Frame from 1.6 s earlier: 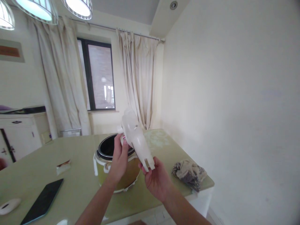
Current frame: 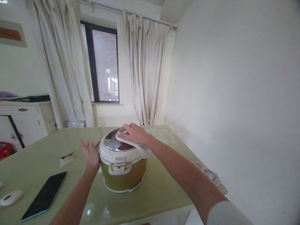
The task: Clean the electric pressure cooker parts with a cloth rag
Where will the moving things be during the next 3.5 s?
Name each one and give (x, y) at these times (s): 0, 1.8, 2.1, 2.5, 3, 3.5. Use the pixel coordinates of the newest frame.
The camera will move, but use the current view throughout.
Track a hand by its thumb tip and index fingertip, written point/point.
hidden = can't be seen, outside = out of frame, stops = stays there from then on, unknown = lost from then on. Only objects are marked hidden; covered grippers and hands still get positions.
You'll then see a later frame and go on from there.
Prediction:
green and white pressure cooker body: (124, 172) (125, 178) (147, 161) (165, 145) stops
white and brown pressure cooker lid: (123, 143) (127, 147) (148, 137) (165, 127) stops
left hand: (92, 143)/(85, 142) (111, 184)/(98, 167) (139, 166)/(126, 152) (158, 148)/(148, 136) (142, 166)/(141, 170) (142, 172)/(142, 177)

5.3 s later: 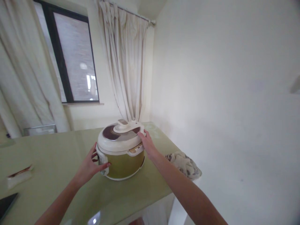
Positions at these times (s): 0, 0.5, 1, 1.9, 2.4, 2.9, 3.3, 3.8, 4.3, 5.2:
green and white pressure cooker body: (121, 162) (109, 174) stops
white and brown pressure cooker lid: (121, 136) (108, 141) (110, 139) (108, 139) (107, 143) stops
patterned beige cloth rag: (184, 166) (184, 166) (184, 166) (184, 166) (181, 169) (104, 139) (106, 141) (96, 148) (118, 133) (104, 146)

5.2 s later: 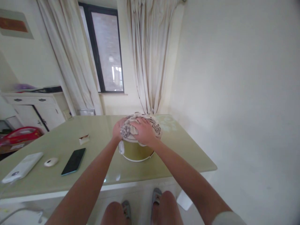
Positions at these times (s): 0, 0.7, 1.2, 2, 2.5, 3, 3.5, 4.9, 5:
patterned beige cloth rag: (139, 128) (138, 130) (144, 125) (146, 113) (153, 119) (152, 126) (151, 134) (156, 146) (147, 159)
right hand: (132, 134)/(130, 125) (127, 141)/(127, 129) (144, 129)/(146, 121) (146, 114)/(143, 109) (153, 125)/(152, 119) unknown

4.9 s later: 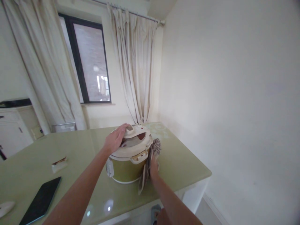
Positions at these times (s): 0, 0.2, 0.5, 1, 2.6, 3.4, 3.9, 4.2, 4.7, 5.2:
patterned beige cloth rag: (150, 159) (141, 176) (121, 167) (132, 160) (111, 145) (120, 152) (109, 140) (104, 170) (122, 154) (123, 152)
left hand: (124, 129)/(129, 126) (123, 128)/(128, 125) (123, 127)/(129, 125) (134, 145)/(126, 125) (115, 139)/(115, 134) (115, 145)/(117, 138) (112, 128)/(110, 130) (100, 161)/(102, 157) (118, 141)/(115, 137) (119, 147)/(118, 142)
right hand: (148, 153)/(146, 147) (131, 180)/(134, 166) (101, 173)/(98, 168) (125, 149)/(123, 133) (123, 127)/(123, 125) (122, 129)/(123, 126) (122, 129)/(123, 126) (122, 129)/(123, 126) (123, 127)/(123, 126) (125, 126)/(123, 125)

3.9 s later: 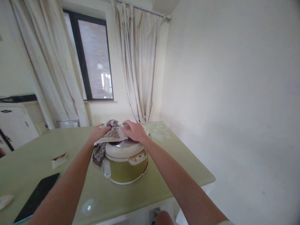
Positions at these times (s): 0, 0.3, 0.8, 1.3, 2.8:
patterned beige cloth rag: (108, 139) (102, 169) (120, 154) (122, 152) (114, 137)
left hand: (111, 127)/(109, 128) (98, 160)/(101, 155) (117, 141)/(114, 136) (117, 147)/(116, 142) (118, 126)/(115, 128)

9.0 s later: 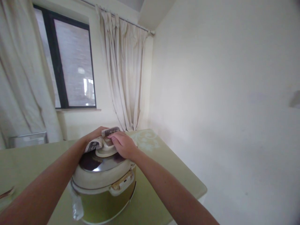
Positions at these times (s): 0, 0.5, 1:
patterned beige cloth rag: (101, 138) (101, 167) (102, 210)

